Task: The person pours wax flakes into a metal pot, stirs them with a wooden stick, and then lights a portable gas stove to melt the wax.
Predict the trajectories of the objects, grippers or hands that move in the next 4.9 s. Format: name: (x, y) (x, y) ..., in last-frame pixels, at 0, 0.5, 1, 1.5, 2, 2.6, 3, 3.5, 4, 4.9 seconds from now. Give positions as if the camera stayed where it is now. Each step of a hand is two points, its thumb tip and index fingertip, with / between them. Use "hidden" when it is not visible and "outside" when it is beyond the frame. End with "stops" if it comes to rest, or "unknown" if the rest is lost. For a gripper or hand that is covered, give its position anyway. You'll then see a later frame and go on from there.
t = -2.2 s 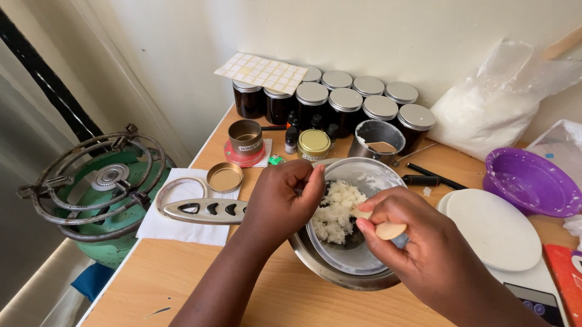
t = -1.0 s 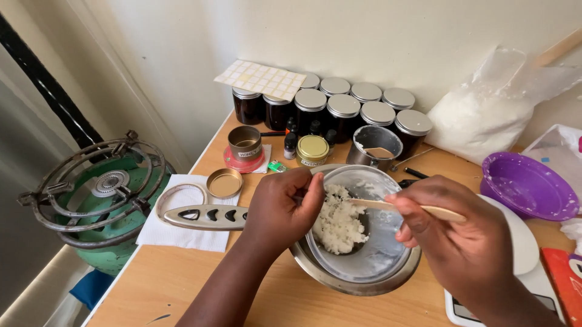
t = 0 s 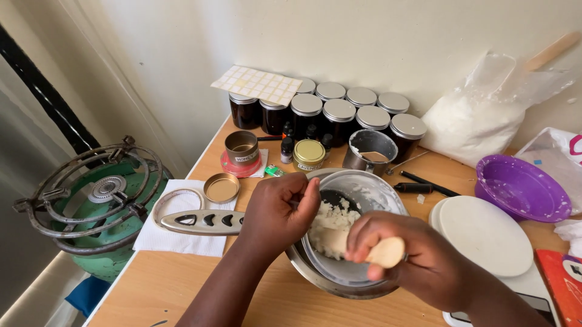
wooden stirring stick: (359, 245) (404, 228) (366, 253) (380, 216) (364, 252) (387, 221) (393, 196) (361, 208) (402, 209) (386, 220)
right hand: (367, 271)/(360, 263) (413, 227)/(404, 207) (361, 256)/(354, 251) (389, 230)/(379, 216) (366, 258)/(356, 244) (406, 238)/(389, 239) (411, 197)/(419, 187) (361, 219)/(361, 216) (409, 212)/(410, 200) (394, 226)/(391, 221)

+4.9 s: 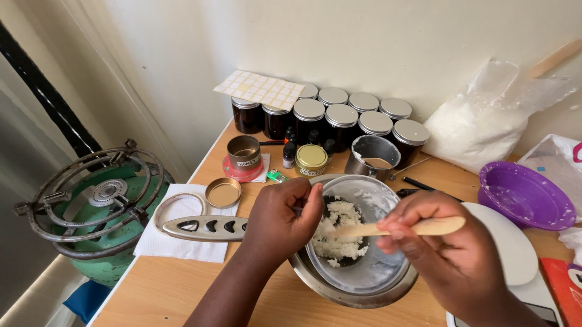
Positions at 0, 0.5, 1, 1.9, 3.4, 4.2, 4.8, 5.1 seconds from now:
wooden stirring stick: (393, 228) (371, 246) (371, 227) (374, 234) (384, 229) (385, 234) (359, 234) (357, 228)
right hand: (401, 235)/(398, 229) (357, 249)/(362, 251) (362, 231)/(362, 232) (369, 236)/(370, 238) (394, 212)/(382, 224) (398, 234)/(400, 207) (366, 231)/(354, 224) (365, 223)/(353, 221)

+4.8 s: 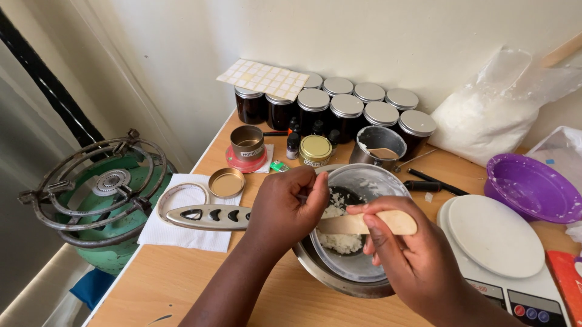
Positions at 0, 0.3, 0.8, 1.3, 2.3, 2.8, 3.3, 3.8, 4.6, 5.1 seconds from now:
wooden stirring stick: (366, 223) (363, 217) (407, 201) (380, 233) (381, 219) (364, 232) (407, 203) (371, 215) (419, 215) (363, 238)
right hand: (373, 221)/(360, 213) (371, 212)/(359, 211) (417, 199)/(426, 181) (380, 234)/(368, 225) (394, 234)/(376, 229) (370, 243)/(361, 237) (417, 194)/(407, 192) (368, 225)/(356, 220) (420, 219)/(412, 186) (374, 248)/(357, 229)

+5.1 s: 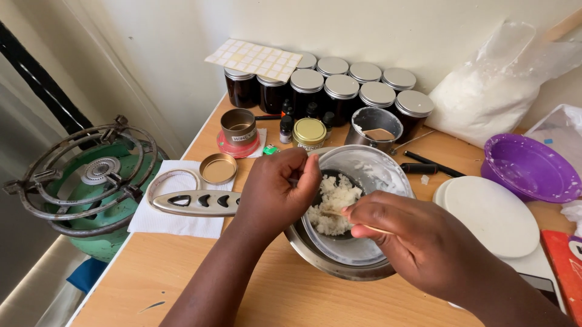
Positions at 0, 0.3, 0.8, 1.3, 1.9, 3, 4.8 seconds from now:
wooden stirring stick: (359, 223) (390, 194) (416, 178) (450, 127) (416, 121) (498, 85) hidden
clear plastic jug of wax flakes: (356, 205) (357, 202) (359, 177) (372, 154) (358, 159) (427, 143) (512, 216)
white paper napkin: hidden hidden hidden hidden hidden (489, 235) (498, 289)
left hand: (315, 158)/(291, 185) (312, 156)/(289, 182) (303, 127)/(279, 158) (301, 99)/(273, 131) (290, 112)/(290, 137) (342, 92)/(329, 117) (187, 97)/(188, 104)
right hand: (370, 233)/(353, 213) (409, 187)/(397, 169) (514, 129)/(452, 123) outside/(538, 126) (478, 325)/(493, 321) (517, 210)/(539, 193) (523, 203)/(513, 194)

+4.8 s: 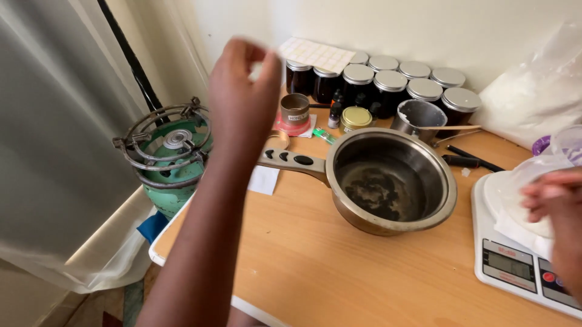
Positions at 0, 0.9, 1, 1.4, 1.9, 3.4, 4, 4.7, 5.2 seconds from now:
steel saucepan with long handle: (389, 180) (396, 180) (396, 179) (402, 183) stops
green lighter: (324, 136) (324, 136) (324, 136) (324, 136) (337, 144) (158, 116) (173, 117) (183, 118) hidden
left hand: (270, 59)/(268, 67) (316, 251)/(318, 228) (350, 273)/(338, 259) (344, 197)/(337, 206) (326, 153)/(337, 128) (96, 202)/(100, 198) (166, 176)/(146, 167) (172, 176)/(161, 176) (170, 177)/(166, 177)
right hand: (549, 184)/(541, 179) (431, 170)/(439, 146) (424, 163)/(429, 142) (392, 150)/(386, 146) (348, 161)/(343, 161) (178, 125)/(179, 128) (164, 104)/(181, 118) (184, 122)/(192, 124) (162, 120)/(188, 136)

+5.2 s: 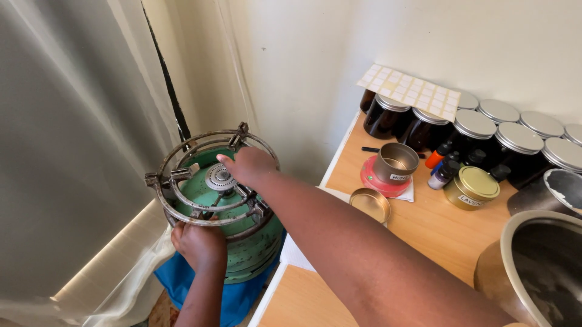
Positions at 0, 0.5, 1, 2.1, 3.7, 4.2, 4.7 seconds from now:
steel saucepan with long handle: (541, 274) (541, 274) (541, 274) (541, 274) (559, 251) (339, 140) (211, 121)
green lighter: hidden hidden hidden (454, 200) (467, 256) stops
left hand: (213, 219)/(207, 218) (213, 224)/(203, 221) (214, 222)/(202, 221) (195, 242)/(163, 260) unknown
right hand: (217, 153)/(244, 173) (224, 159)/(242, 174) (228, 145)/(244, 170) (433, 201)/(428, 204) (566, 166)/(561, 181) (374, 48)/(360, 56) (266, 162)/(265, 179)

